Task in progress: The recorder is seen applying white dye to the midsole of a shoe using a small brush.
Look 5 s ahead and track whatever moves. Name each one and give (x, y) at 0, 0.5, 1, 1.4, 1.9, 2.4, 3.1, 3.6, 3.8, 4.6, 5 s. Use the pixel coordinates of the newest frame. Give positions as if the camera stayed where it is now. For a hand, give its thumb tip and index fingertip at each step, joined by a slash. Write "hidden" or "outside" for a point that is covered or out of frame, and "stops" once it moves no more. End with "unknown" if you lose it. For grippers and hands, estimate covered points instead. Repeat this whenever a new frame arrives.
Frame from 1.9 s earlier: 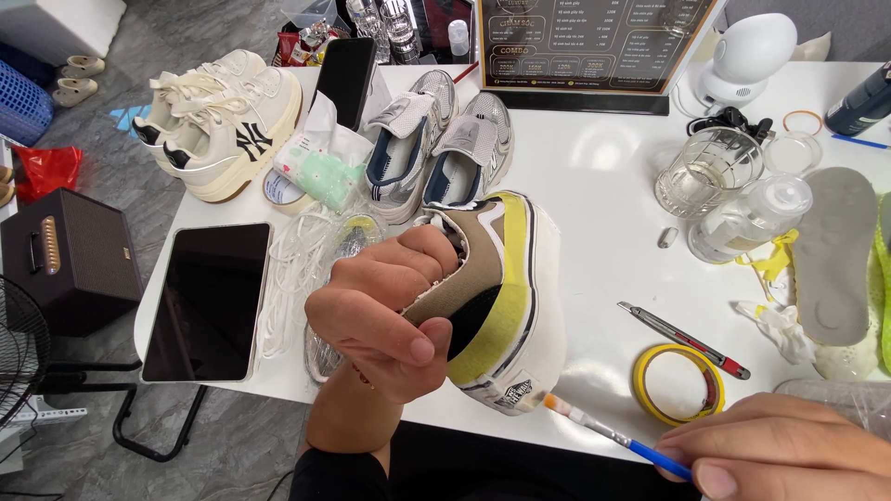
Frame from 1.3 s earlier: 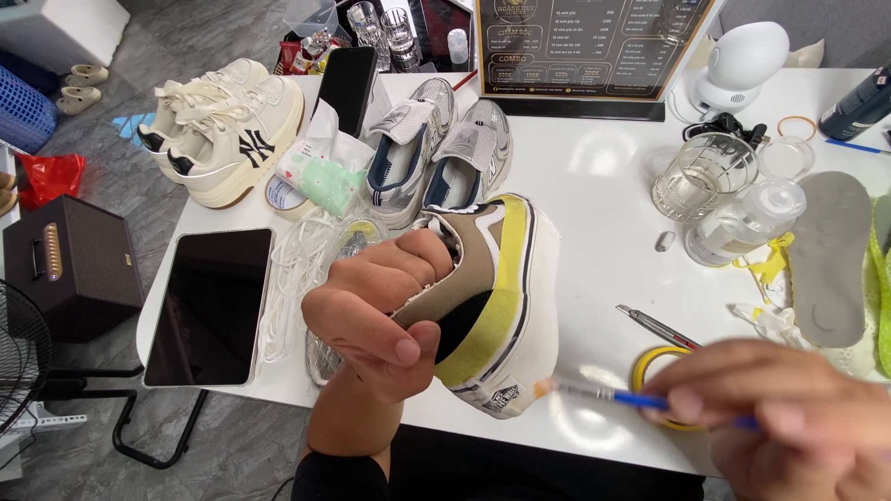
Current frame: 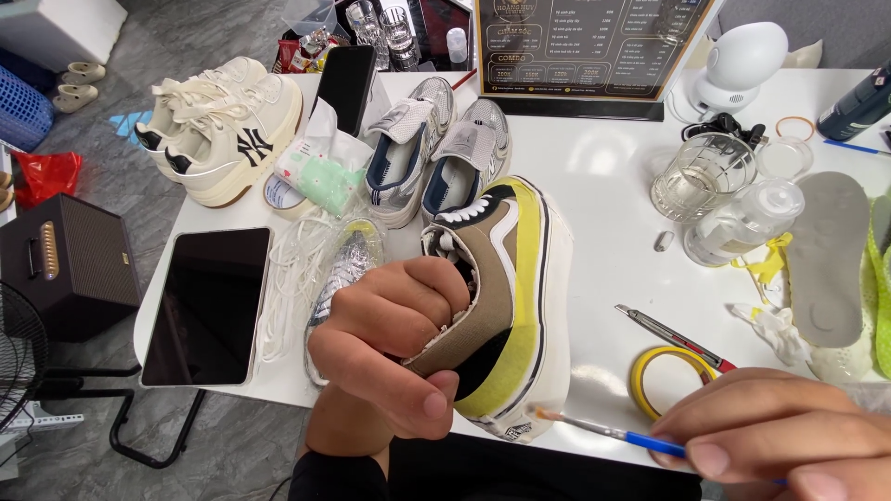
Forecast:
brown and black sneaker with yellow masking tape: (504, 303) (514, 302) (511, 304) (510, 290) (499, 286) (505, 285) stops
small blue-handled paintbrush: (651, 444) (694, 425) (647, 453) (633, 454) (632, 442) (695, 408) (650, 444) (680, 406) (689, 391) (693, 415) (690, 386)
left hand: (455, 375)/(437, 396) (462, 376)/(443, 402) (464, 386)/(447, 403) (480, 334)/(470, 362) (491, 328)/(492, 355) (494, 337)/(491, 361) (493, 332)/(490, 356) (489, 333)/(489, 358) (487, 335)/(487, 364) (494, 338)/(495, 363) (494, 353)/(495, 387)
right hand: (718, 451)/(783, 440) (861, 429)/(788, 396) (735, 478)/(774, 448) (746, 480)/(728, 456) (693, 486)/(675, 454) (727, 385)/(768, 386) (776, 426)/(735, 393) (692, 431)/(746, 416) (720, 374)/(802, 381) (722, 404)/(790, 386) (856, 398)/(793, 385)

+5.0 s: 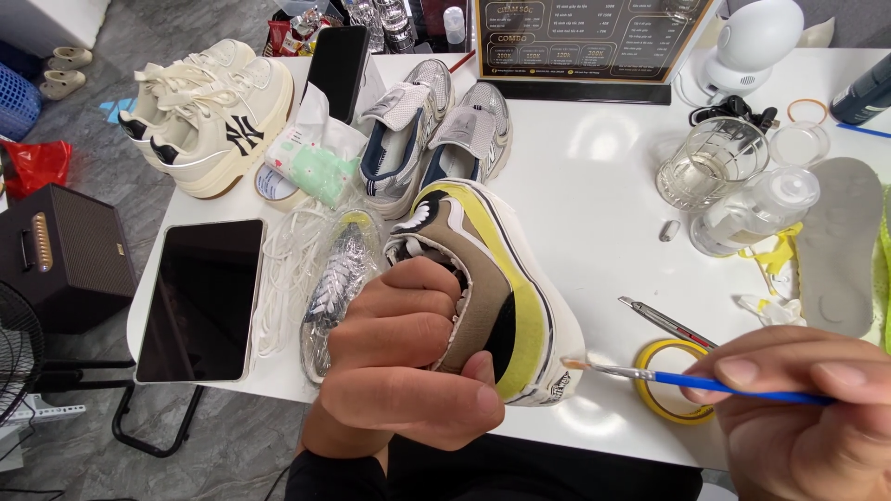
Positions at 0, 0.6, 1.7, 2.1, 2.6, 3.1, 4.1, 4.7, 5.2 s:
brown and black sneaker with yellow masking tape: (504, 284) (510, 286) (511, 287) (511, 282) (512, 283) (513, 286) (512, 290) (515, 292) (516, 301)
small blue-handled paintbrush: (696, 383) (686, 422) (697, 379) (704, 417) (682, 425) (674, 424) (676, 421) (736, 352) (763, 294)
left hand: (491, 355)/(491, 395) (515, 380)/(510, 423) (518, 369)/(513, 408) (518, 361)/(518, 404) (516, 369)/(515, 413) (519, 380)/(514, 427) (523, 385)/(522, 432) (524, 396)/(523, 454) (493, 415)/(484, 462)
right hand: (872, 399)/(805, 383) (810, 476)/(803, 420) (877, 392)/(813, 365) (865, 436)/(833, 380) (800, 430)/(806, 390) (759, 446)/(789, 392) (703, 423)/(764, 392) (874, 359)/(811, 319) (854, 263)/(783, 270)

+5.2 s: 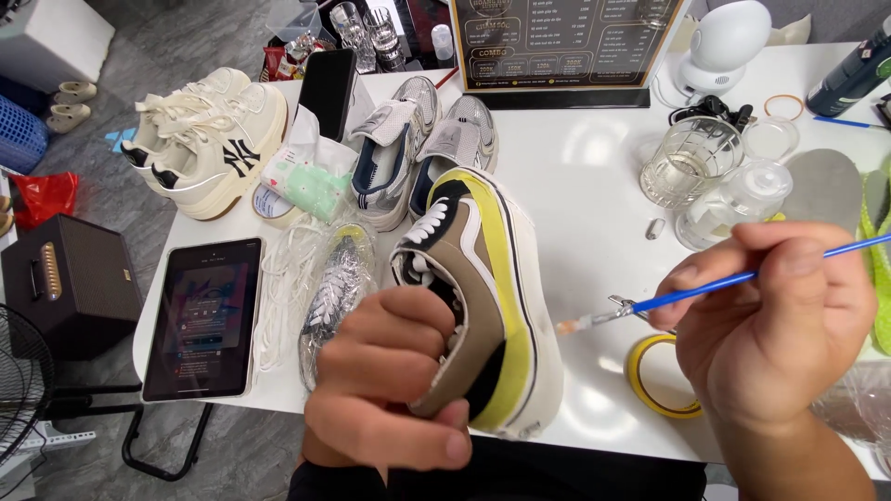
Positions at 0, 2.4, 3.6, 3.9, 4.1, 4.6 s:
brown and black sneaker with yellow masking tape: (484, 295) hidden (294, 219) (219, 300) (346, 275) (451, 301)
small blue-handled paintbrush: (724, 283) (563, 255) (586, 248) (585, 257) (608, 283) (658, 398)
right hand: (799, 248)/(741, 259) (559, 241)/(552, 240) (589, 233)/(578, 233) (592, 242)/(581, 241) (631, 269)/(618, 268) (690, 380)/(665, 371)

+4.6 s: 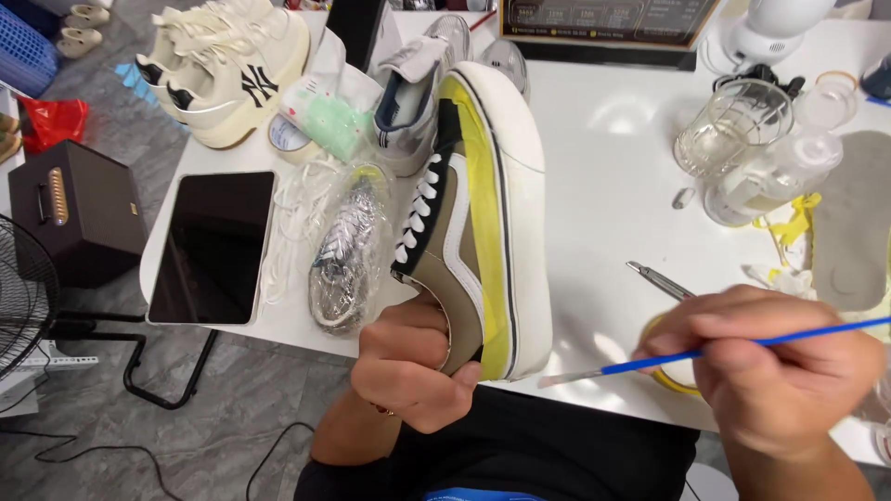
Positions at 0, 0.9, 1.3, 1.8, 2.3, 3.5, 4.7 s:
brown and black sneaker with yellow masking tape: (480, 230) (501, 249) (513, 264) (512, 261) (508, 265) (514, 267) (515, 277)
small blue-handled paintbrush: (710, 351) (686, 398) (700, 361) (702, 387) (611, 472) (687, 357) (605, 492)
left hand: (472, 363)/(450, 384) (473, 380)/(449, 395) (481, 385)/(459, 402) (484, 386)/(460, 411) (483, 381)/(457, 408) (491, 393)/(463, 430) (498, 419)/(473, 452)
right hand: (757, 334)/(721, 323) (707, 424)/(693, 388) (737, 377)/(710, 357) (782, 383)/(763, 361) (676, 491)/(659, 464) (732, 369)/(711, 348) outside/(677, 500)

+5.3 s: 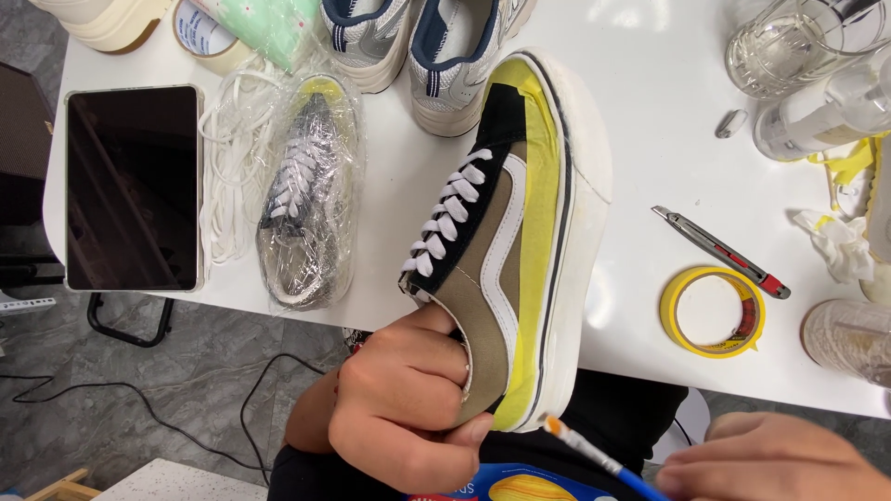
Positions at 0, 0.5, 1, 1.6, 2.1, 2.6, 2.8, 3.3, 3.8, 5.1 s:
brown and black sneaker with yellow masking tape: (518, 248) (515, 248) (507, 244) (514, 241) (515, 242) (494, 247) (439, 234) (417, 234) (427, 236) (492, 264)
small blue-handled paintbrush: (620, 470) (714, 435) (682, 436) (715, 418) (724, 381) (775, 291) (645, 202) (564, 152) (609, 137) (700, 375)
left hand: (492, 400)/(462, 449) (463, 389)/(427, 423) (462, 374)/(428, 406) (465, 373)/(432, 401) (455, 374)/(424, 408) (439, 374)/(405, 400) (392, 374)/(355, 400) (380, 363)/(340, 389) (393, 366)/(358, 392) (424, 401)/(390, 428)
right hand: (699, 484)/(688, 475) (813, 442)/(774, 403) (794, 469)/(794, 424) (811, 440)/(783, 400) (796, 376)/(761, 342) (768, 293)/(731, 284) (624, 190)/(623, 171) (547, 147)/(553, 143) (614, 118)/(611, 123) (747, 381)/(718, 353)

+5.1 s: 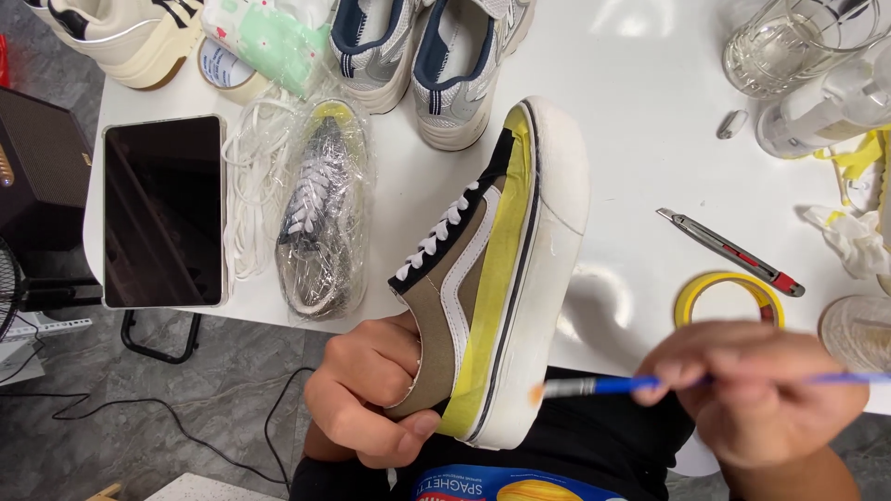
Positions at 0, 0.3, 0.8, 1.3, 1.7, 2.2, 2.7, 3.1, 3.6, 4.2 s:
brown and black sneaker with yellow masking tape: (494, 278) (494, 280) (494, 280) (490, 280) (497, 283) (503, 288) (505, 290) (506, 288) (500, 292) (507, 298)
small blue-handled paintbrush: (703, 381) (720, 329) (653, 350) (620, 411) (618, 430) (670, 342) (698, 346) (628, 441) (657, 387) (697, 322)
left hand: (433, 410)/(402, 437) (434, 413)/(401, 439) (439, 413)/(405, 438) (436, 412)/(403, 442) (439, 415)/(406, 443) (453, 425)/(417, 456) (462, 425)/(423, 463) (457, 426)/(422, 458) (456, 428)/(420, 461) (459, 437)/(419, 465)
right hand: (748, 386)/(720, 359) (799, 362)/(791, 327) (710, 403)/(740, 407) (688, 473)/(691, 447) (686, 476)/(681, 442) (777, 400)/(775, 363) (787, 373)/(759, 346) (687, 469)/(698, 447) (726, 449)/(747, 437) (789, 401)/(787, 358)

